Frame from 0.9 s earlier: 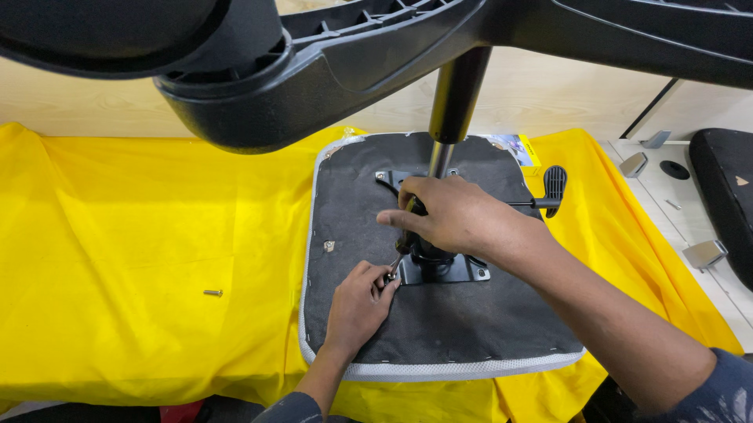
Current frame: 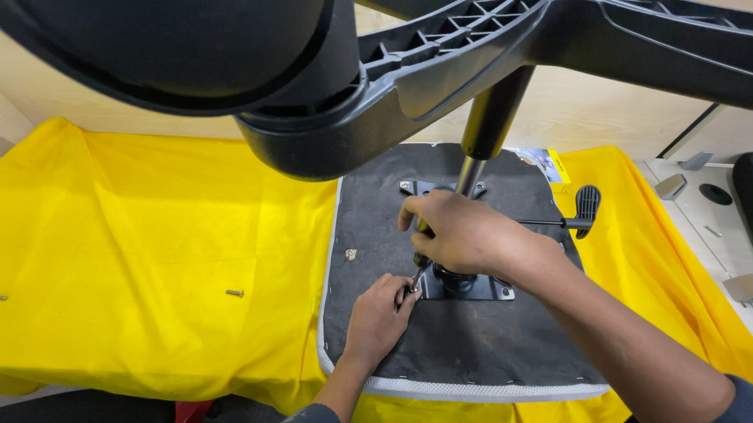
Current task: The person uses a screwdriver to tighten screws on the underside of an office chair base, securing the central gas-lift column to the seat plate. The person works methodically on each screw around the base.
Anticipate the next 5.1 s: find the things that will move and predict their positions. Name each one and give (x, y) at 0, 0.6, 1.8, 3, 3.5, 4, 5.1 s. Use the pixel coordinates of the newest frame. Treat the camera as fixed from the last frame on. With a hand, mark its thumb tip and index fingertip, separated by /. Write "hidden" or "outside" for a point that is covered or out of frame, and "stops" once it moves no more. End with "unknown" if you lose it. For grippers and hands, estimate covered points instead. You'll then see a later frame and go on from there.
right hand: (416, 245)/(410, 226) (406, 213)/(412, 197) (407, 279)/(377, 242) (387, 226)/(411, 209) (410, 256)/(411, 244) (448, 257)/(418, 242) (393, 266)/(401, 233)

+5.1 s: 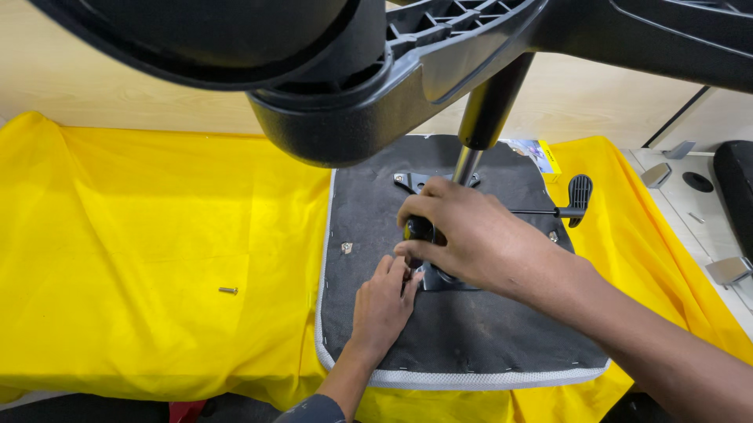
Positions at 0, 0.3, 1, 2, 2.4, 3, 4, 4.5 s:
black and yellow screwdriver: (415, 239) (426, 241) (437, 241) (425, 235) (426, 232) (430, 236) (429, 240) (440, 251)
left hand: (421, 275)/(406, 274) (422, 276)/(404, 274) (420, 278)/(415, 271) (421, 275)/(406, 278) (422, 276)/(406, 280) (416, 277)/(418, 261) (415, 294)/(408, 267) (411, 288)/(408, 281)
right hand: (399, 257)/(406, 223) (425, 241)/(428, 210) (439, 231)/(435, 211) (412, 217)/(431, 193) (415, 216)/(445, 198) (464, 229)/(420, 213) (436, 228)/(425, 200) (447, 244)/(443, 226)

